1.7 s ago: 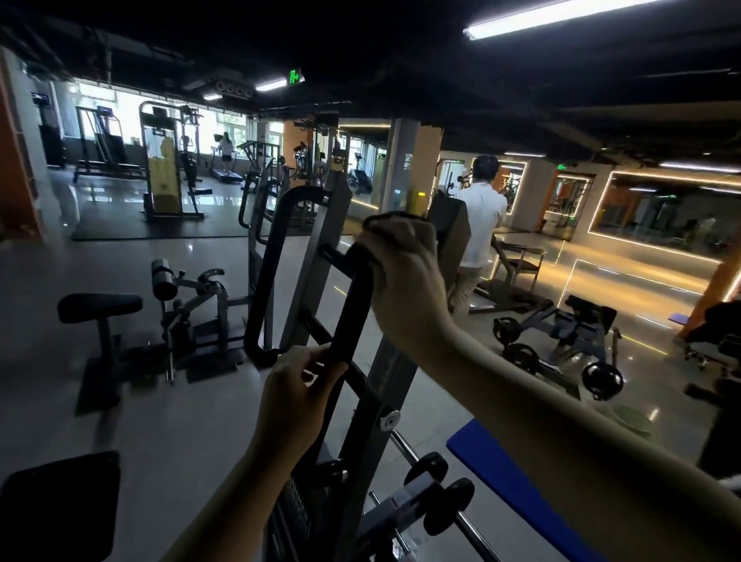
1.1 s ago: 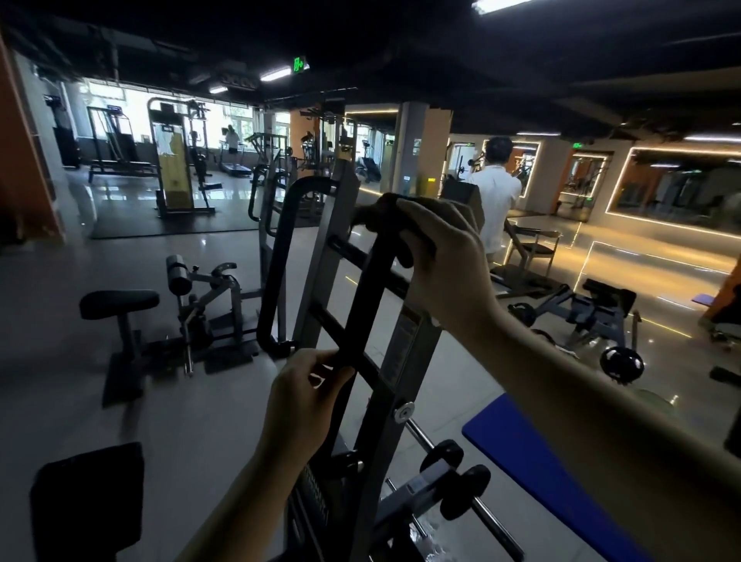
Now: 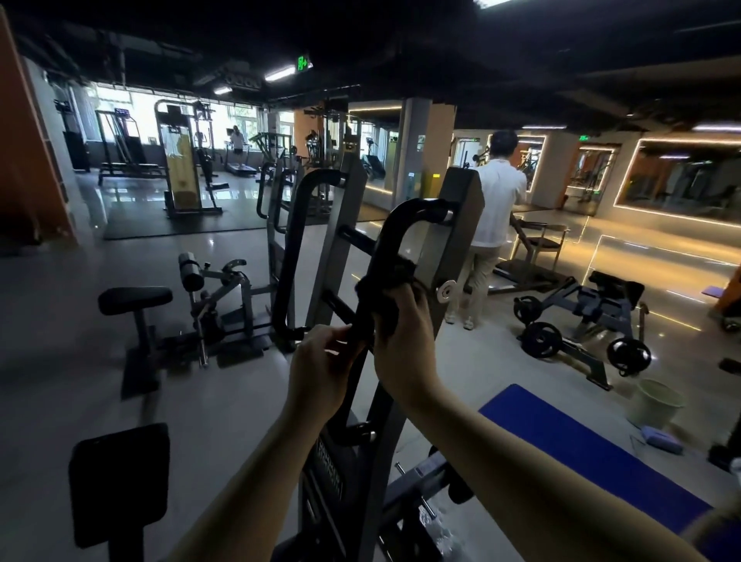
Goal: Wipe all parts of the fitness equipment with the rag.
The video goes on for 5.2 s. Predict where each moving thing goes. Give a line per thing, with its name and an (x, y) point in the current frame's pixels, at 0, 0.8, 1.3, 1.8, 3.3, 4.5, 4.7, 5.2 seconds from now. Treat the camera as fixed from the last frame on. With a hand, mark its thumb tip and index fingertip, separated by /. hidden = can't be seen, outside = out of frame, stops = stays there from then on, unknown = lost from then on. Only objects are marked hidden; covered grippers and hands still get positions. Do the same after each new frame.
dark cleaning rag: (386, 287) (368, 338) (360, 324) (380, 255) (336, 392) (355, 450) (366, 427) (382, 333)
left hand: (364, 336)/(360, 337) (322, 364)/(325, 354) (356, 325)/(346, 315) (380, 257)/(371, 265) (349, 398)/(337, 364) (358, 471)/(345, 415) (324, 405)/(334, 402) (338, 396)/(336, 383)
right hand: (375, 311)/(375, 288) (360, 349)/(360, 328) (373, 329)/(358, 310) (386, 335)/(379, 308) (389, 389)/(362, 371) (354, 450)/(347, 438) (382, 418)/(375, 411) (379, 360)/(375, 323)

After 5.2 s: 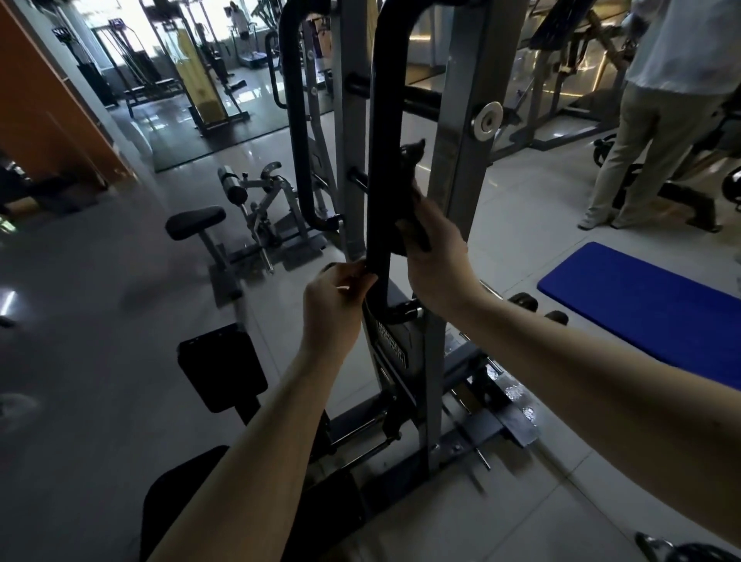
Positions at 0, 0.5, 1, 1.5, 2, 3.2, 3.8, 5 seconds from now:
dark cleaning rag: (406, 197) (407, 355) (395, 313) (420, 372) (399, 320) (395, 301) (408, 292) (380, 445)
left hand: (370, 278)/(367, 265) (372, 288)/(367, 277) (372, 292)/(367, 283) (373, 293)/(368, 283) (372, 292)/(367, 283) (372, 293)/(366, 285) (373, 294)/(367, 285) (373, 465)/(369, 459)
right hand: (406, 230)/(397, 188) (417, 361)/(404, 342) (403, 324)/(392, 289) (440, 373)/(424, 364) (389, 329)/(390, 309) (392, 327)/(393, 311) (413, 314)/(404, 298) (388, 463)/(381, 425)

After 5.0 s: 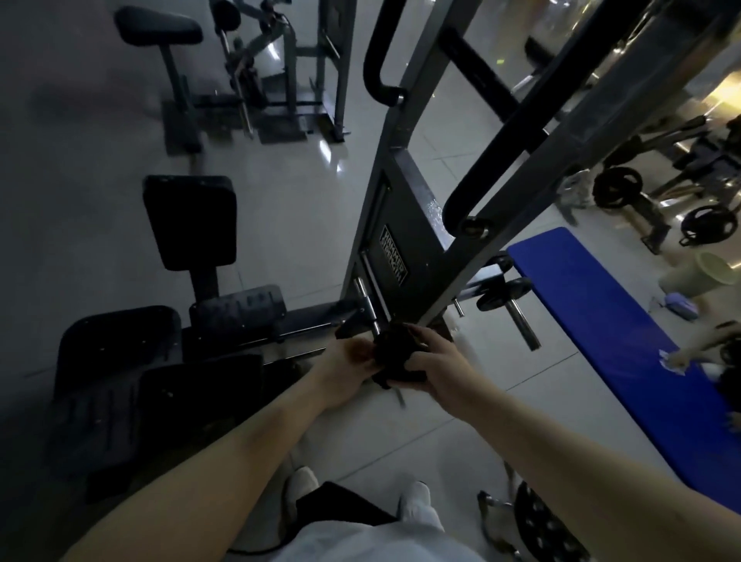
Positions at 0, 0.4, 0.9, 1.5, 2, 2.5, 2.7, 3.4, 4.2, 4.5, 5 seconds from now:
dark cleaning rag: (395, 352) (388, 367) (397, 372) (376, 376) (389, 344) (408, 309) (418, 304) (424, 205) (426, 207) (388, 151) (413, 172)
left hand: (379, 369)/(382, 363) (364, 353)/(367, 355) (388, 345)/(389, 347) (368, 345)/(361, 348) (375, 363)/(378, 330) (384, 290)/(367, 288) (403, 274)/(398, 297) (446, 223)/(455, 223) (433, 233)/(451, 227) (416, 168)/(414, 175) (440, 193)/(440, 199)
right hand: (404, 371)/(398, 334) (420, 377)/(402, 365) (420, 395)/(402, 384) (397, 363)/(391, 350) (382, 365)/(398, 324) (418, 309)/(418, 307) (425, 300)/(421, 293) (457, 255)/(489, 222) (446, 253)/(461, 226) (451, 257)/(464, 227) (459, 259)/(463, 220)

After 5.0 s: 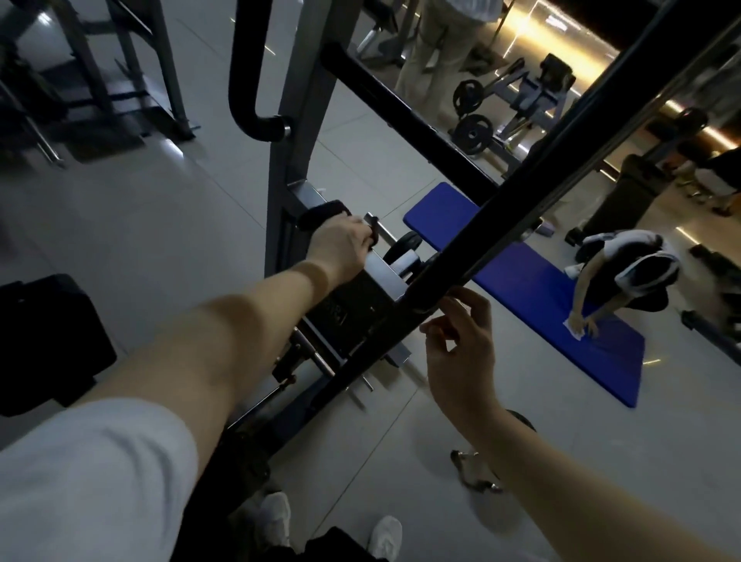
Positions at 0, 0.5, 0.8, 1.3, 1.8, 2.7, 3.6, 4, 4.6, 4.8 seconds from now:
dark cleaning rag: (329, 217) (399, 322) (398, 419) (426, 503) (408, 517) (372, 425) (320, 434) (295, 413) (283, 422) (300, 407)
left hand: (369, 235)/(368, 239) (388, 328)/(389, 320) (382, 413)/(388, 408) (423, 490)/(415, 485) (398, 527)/(396, 526) (360, 427)/(353, 428) (314, 435)/(307, 438) (308, 419)/(298, 409) (292, 422)/(277, 421) (308, 413)/(296, 406)
right hand: (428, 329)/(427, 294) (446, 333)/(435, 304) (460, 374)/(442, 368) (447, 504)/(412, 481) (426, 521)/(423, 504) (372, 423)/(358, 419) (350, 423)/(334, 414) (348, 420)/(337, 418) (345, 397)/(346, 390) (337, 394)/(329, 375)

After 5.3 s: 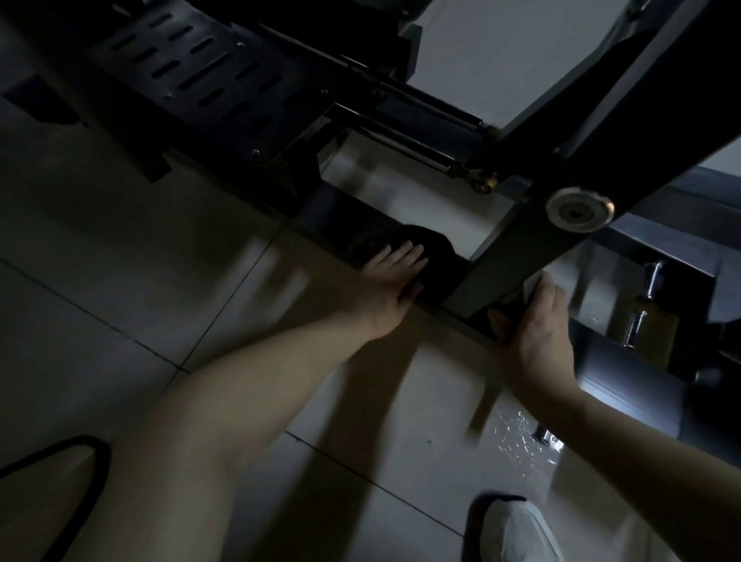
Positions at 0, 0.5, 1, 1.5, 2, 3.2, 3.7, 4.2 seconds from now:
dark cleaning rag: (424, 255) (407, 234) (439, 261) (405, 363) (394, 417) (447, 271) (451, 257) (451, 116)
left hand: (419, 283)/(423, 263) (408, 248)/(405, 237) (433, 282)/(446, 268) (407, 317)/(419, 317) (415, 250)/(406, 261) (469, 201)/(456, 176) (495, 184)/(525, 140) (439, 14)/outside
right hand: (501, 311)/(532, 272) (499, 314)/(530, 275) (497, 312)/(528, 271) (499, 403)/(499, 374) (449, 429)/(445, 340) (502, 259)/(509, 249) (486, 229)/(511, 232) unknown

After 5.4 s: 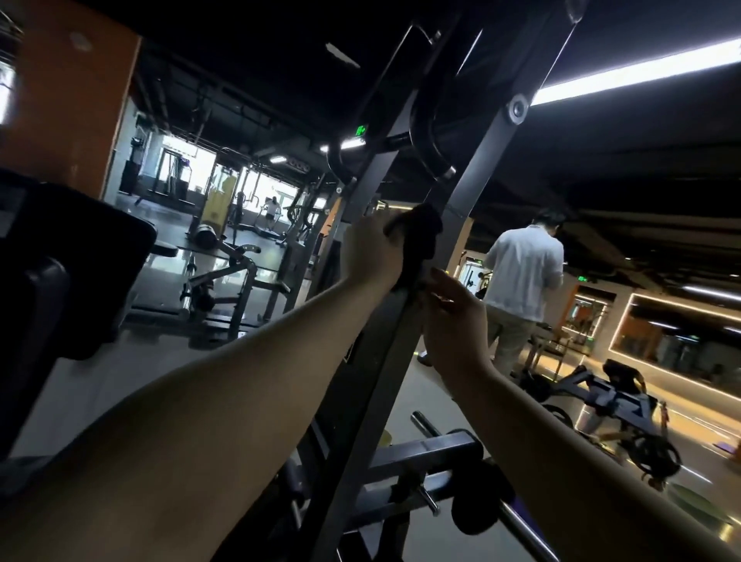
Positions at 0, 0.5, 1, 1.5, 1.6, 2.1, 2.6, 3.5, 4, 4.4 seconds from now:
dark cleaning rag: (417, 241) (387, 386) (399, 332) (361, 428) (367, 406) (315, 518) (311, 546) outside outside outside
left hand: (398, 227)/(403, 224) (381, 385)/(388, 364) (387, 328)/(392, 306) (360, 412)/(370, 418) (365, 386)/(372, 389) (316, 541)/(327, 523) (306, 556)/(302, 531) outside outside outside
right hand: (426, 300)/(420, 265) (424, 369)/(418, 323) (420, 374)/(418, 323) (413, 399)/(408, 338) (415, 393)/(406, 337) (382, 465)/(383, 398) (360, 521)/(361, 456) outside/(336, 523) outside/(338, 541) outside/(326, 550)

